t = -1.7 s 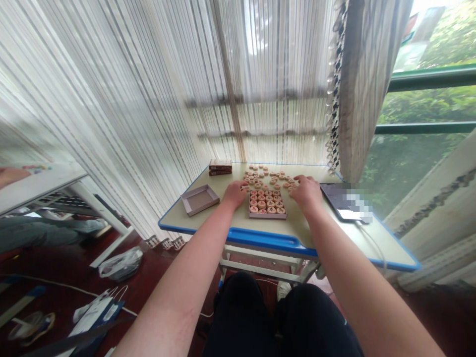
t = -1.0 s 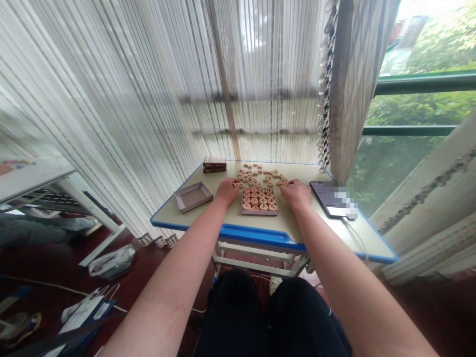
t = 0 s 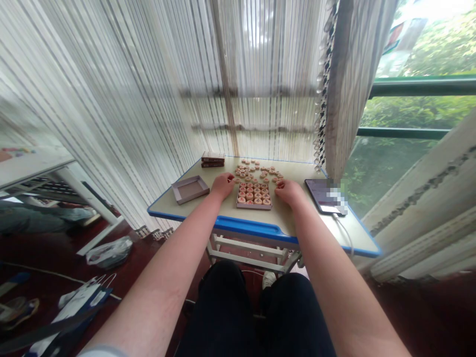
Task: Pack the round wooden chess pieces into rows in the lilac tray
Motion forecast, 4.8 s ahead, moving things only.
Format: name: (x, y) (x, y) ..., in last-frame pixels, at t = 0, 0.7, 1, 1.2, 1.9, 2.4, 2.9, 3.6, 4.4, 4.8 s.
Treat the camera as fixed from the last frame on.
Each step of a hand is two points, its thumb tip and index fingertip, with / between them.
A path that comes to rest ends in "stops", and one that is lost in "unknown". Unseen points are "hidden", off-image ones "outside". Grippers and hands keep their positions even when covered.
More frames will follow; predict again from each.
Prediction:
round wooden chess piece: (277, 184) (249, 195) (249, 197) (248, 195) (249, 197) (249, 201) stops
left hand: (234, 180)/(234, 179) (234, 180)/(235, 179) (235, 180)/(235, 179) (235, 180)/(235, 179) (234, 180)/(235, 179) (233, 181)/(235, 180) (235, 180)/(235, 178) (234, 182)/(241, 179) (232, 184)/(242, 184) (232, 183)/(243, 184)
right hand: (277, 190)/(277, 186) (251, 201)/(249, 195) (250, 204)/(249, 199) (250, 201)/(249, 195) (249, 203)/(248, 198) (254, 199)/(259, 175) (272, 173)/(271, 172) (264, 179)/(262, 180) (263, 181)/(260, 183) (262, 182)/(259, 184)

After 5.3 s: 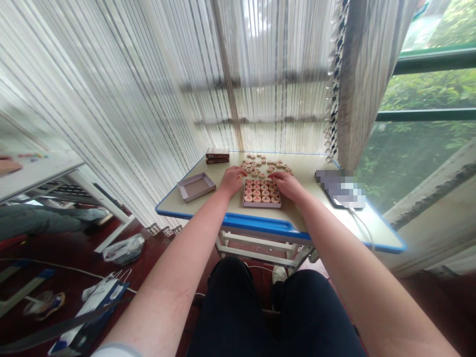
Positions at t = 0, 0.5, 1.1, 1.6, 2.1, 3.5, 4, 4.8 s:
printed chess box lid: (218, 153) (218, 153) (218, 153) (218, 153) (217, 153) (227, 153) (267, 179) (261, 189)
left hand: (238, 178)/(247, 176) (239, 178)/(245, 174) (192, 165)/(194, 161) (170, 169)/(176, 170) (195, 156)/(198, 156) (209, 164)/(212, 157) (251, 194)/(248, 177) (249, 201)/(246, 183)
right hand: (273, 178)/(268, 177) (272, 175)/(268, 177) (246, 160)/(241, 158) unknown

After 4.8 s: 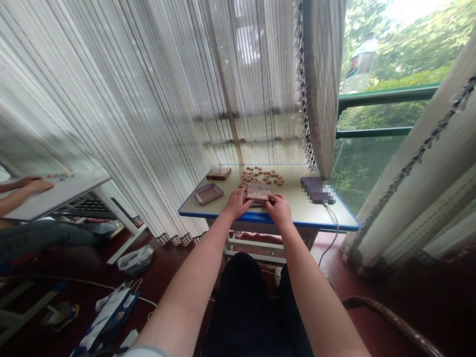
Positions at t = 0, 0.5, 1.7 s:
printed chess box lid: (259, 192) (258, 194) (289, 193)
left hand: (250, 201)/(247, 188) (253, 204)/(250, 193) (290, 203)/(281, 198)
right hand: (268, 201)/(267, 196) (265, 204)/(264, 196) (298, 204)/(299, 200)

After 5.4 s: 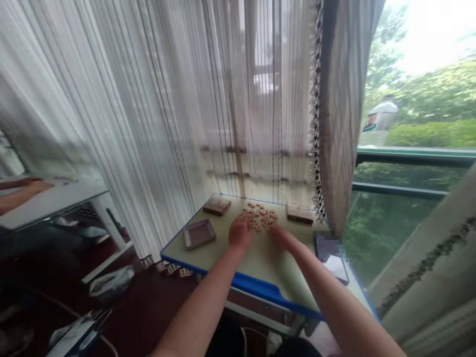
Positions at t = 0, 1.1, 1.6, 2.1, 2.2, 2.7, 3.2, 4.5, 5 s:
lilac tray: (199, 234) (223, 241) (259, 244) stops
left hand: (249, 223)/(251, 218) (212, 250)/(211, 252) (243, 235)/(239, 229) (247, 213)/(248, 211) (246, 211)/(245, 208) (246, 210)/(243, 209) (245, 209)/(244, 213) (238, 210)/(242, 209) (238, 214)/(243, 212)
right hand: (277, 234)/(269, 228) (245, 243)/(244, 234) (273, 232)/(271, 226) (264, 227)/(259, 225) (266, 225)/(261, 225) (265, 214)/(261, 212) (258, 204)/(258, 203) unknown

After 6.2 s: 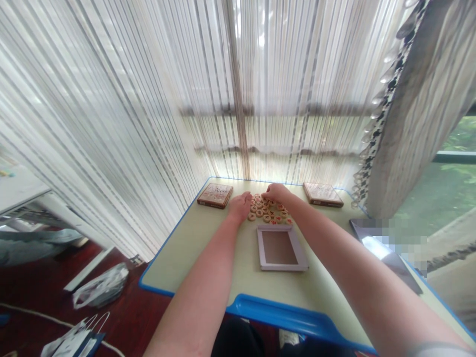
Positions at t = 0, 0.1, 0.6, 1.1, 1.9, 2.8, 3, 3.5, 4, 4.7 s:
lilac tray: (280, 249) (280, 249) (280, 249) (279, 253) (296, 267) stops
round wooden chess piece: hidden hidden (294, 209) (282, 234) (272, 243) stops
round wooden chess piece: hidden hidden hidden hidden hidden (298, 220) (301, 221) (278, 249) (276, 253) (274, 250)
left hand: (250, 196)/(250, 195) (251, 197)/(251, 198) (257, 204)/(259, 201) (264, 232)/(262, 229) (273, 238)/(267, 235) stops
right hand: (263, 196)/(268, 196) (265, 197)/(268, 196) (293, 211)/(289, 206) (285, 240)/(279, 234) (274, 245)/(272, 240) (300, 220)/(297, 217) (302, 222)/(301, 220) (281, 254)/(277, 247) (281, 260)/(276, 253) (277, 256)/(272, 248)

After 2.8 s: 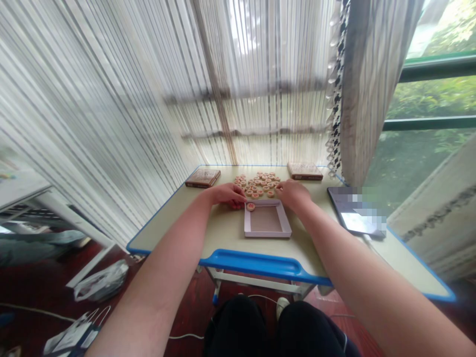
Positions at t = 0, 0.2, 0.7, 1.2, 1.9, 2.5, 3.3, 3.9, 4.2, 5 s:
round wooden chess piece: (278, 190) (281, 191) (254, 210) (253, 214) stops
round wooden chess piece: hidden hidden hidden hidden hidden hidden hidden hidden (246, 183) (259, 180)
left hand: (249, 202)/(246, 201) (249, 201)/(245, 201) (249, 203)/(245, 202) (249, 203)/(244, 202) (249, 202)/(244, 202) (248, 202)/(245, 203) (242, 182)/(245, 181) (241, 184)/(249, 181) (246, 187)/(250, 187) (259, 183)/(259, 180)
right hand: (278, 189)/(277, 188) (281, 191)/(282, 191) (255, 213)/(253, 209) (256, 218)/(253, 215) (253, 216)/(250, 211) (257, 208)/(250, 206) (257, 202)/(255, 198) (256, 202)/(254, 199) (259, 199)/(255, 194) (263, 186)/(258, 178)

